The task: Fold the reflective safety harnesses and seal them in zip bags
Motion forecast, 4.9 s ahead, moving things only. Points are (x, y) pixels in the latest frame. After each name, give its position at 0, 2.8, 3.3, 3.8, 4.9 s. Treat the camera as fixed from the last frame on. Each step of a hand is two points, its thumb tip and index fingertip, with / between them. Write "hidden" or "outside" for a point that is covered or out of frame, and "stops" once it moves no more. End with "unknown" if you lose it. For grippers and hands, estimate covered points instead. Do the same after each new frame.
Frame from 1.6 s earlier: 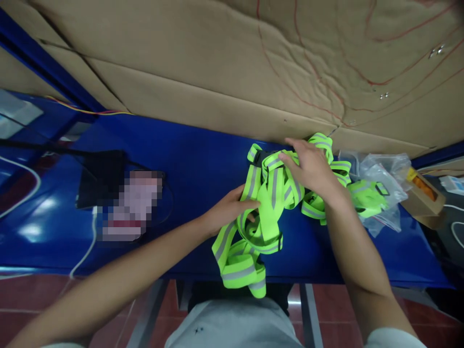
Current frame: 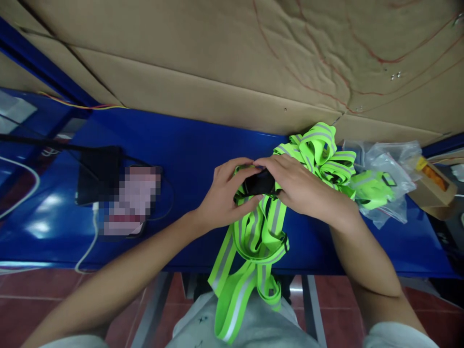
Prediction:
neon green reflective harness: (254, 237) (270, 191) (289, 202) (289, 209) (288, 216)
left hand: (261, 197)/(261, 171) (34, 70)/(118, 120) (239, 154)/(245, 148) (261, 196)/(260, 195) (173, 170)/(193, 154)

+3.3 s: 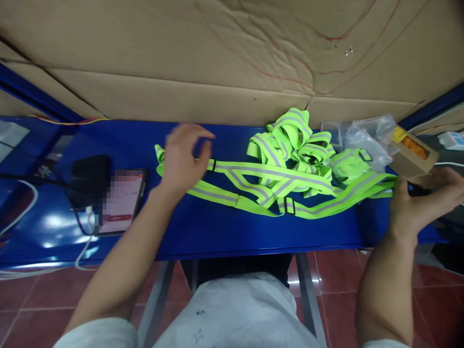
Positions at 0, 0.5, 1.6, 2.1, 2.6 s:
neon green reflective harness: (265, 187) (266, 193) (264, 199) (263, 207) (267, 209)
left hand: (210, 146)/(215, 140) (239, 185)/(238, 183) (152, 169)/(171, 153) (167, 166)/(163, 154) (162, 165)/(167, 155)
right hand: (390, 181)/(433, 169) (280, 224)/(277, 209) (394, 224)/(379, 212) (384, 233)/(384, 218) (409, 242)/(400, 236)

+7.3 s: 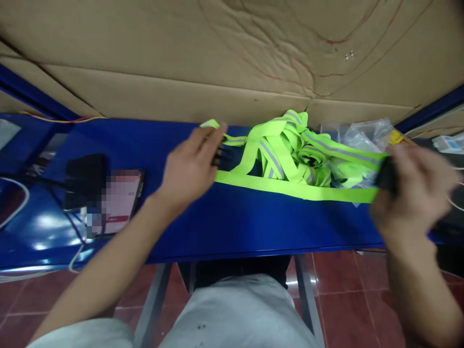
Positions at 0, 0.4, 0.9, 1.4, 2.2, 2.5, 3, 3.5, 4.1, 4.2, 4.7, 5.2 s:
neon green reflective harness: (279, 159) (261, 155) (255, 154) (255, 155) (247, 123) (247, 134) (243, 135) (246, 130) (248, 110) (245, 110) (257, 126) (263, 111)
left hand: (209, 159)/(224, 127) (237, 173)/(247, 148) (233, 176)/(246, 150) (249, 187)/(244, 142) unknown
right hand: (357, 173)/(356, 152) (272, 179)/(254, 156) (265, 182)/(250, 157) (262, 175)/(253, 145) (292, 57)/(256, 81) (284, 94)/(259, 116) (282, 138)/(270, 128) (260, 109)/(255, 107) (258, 95)/(248, 106) (252, 110)/(244, 108) (264, 115)/(246, 90) (286, 112)/(272, 41)

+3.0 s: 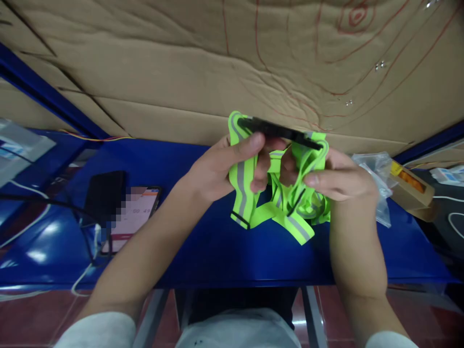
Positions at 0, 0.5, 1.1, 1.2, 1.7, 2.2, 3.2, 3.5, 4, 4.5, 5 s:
neon green reflective harness: (274, 174) (271, 166) (274, 150) (272, 151) (281, 164) (291, 156) (286, 169) (289, 162) (280, 174) (267, 180) (274, 161)
left hand: (262, 133)/(280, 149) (272, 134)/(278, 135) (292, 165)/(288, 121) (289, 162)/(284, 122) (294, 174)/(297, 146) (303, 195)/(316, 184) (289, 173)/(295, 166) (288, 189)/(312, 195) (289, 193)/(327, 217) (293, 152)/(307, 167) (274, 153)/(299, 154)
right hand: (307, 179)/(292, 165) (286, 152)/(279, 148) (284, 141)/(273, 146) (279, 152)/(270, 148) (289, 157)/(277, 139) (311, 159)/(309, 122) (308, 179)/(298, 120) (295, 152)/(289, 143) unknown

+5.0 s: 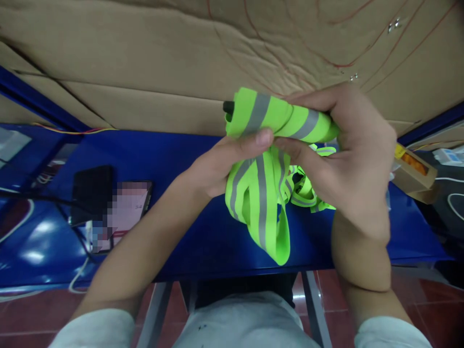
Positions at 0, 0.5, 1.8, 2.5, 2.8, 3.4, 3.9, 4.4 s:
neon green reflective harness: (270, 145) (249, 156) (261, 145) (263, 140) (266, 143) (274, 124) (281, 112) (242, 122)
left hand: (269, 135)/(299, 135) (258, 96)/(293, 111) unknown
right hand: (285, 141)/(284, 120) (278, 144)/(245, 112) (272, 139)/(260, 111) (269, 153)/(268, 112) (275, 150)/(269, 116) (282, 140)/(288, 107) (278, 141)/(290, 91) (271, 154)/(247, 135)

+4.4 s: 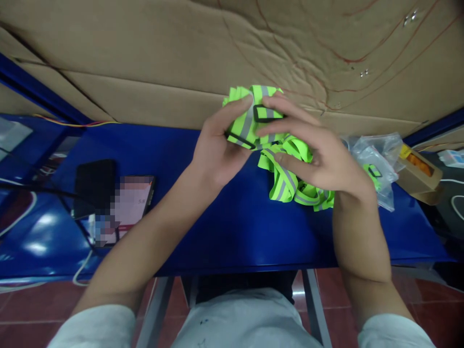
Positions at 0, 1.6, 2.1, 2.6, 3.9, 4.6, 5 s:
neon green reflective harness: (252, 116) hidden hidden outside (294, 184) (293, 202) (281, 198)
clear plastic zip bag: hidden (363, 154) (365, 155) (301, 105) (249, 193) (239, 203) (236, 205)
left hand: (251, 93)/(268, 100) (347, 164)/(344, 163) (370, 154)/(356, 156) (303, 157)/(336, 133) (273, 210)/(260, 168) (271, 221)/(257, 184) (274, 231)/(260, 183)

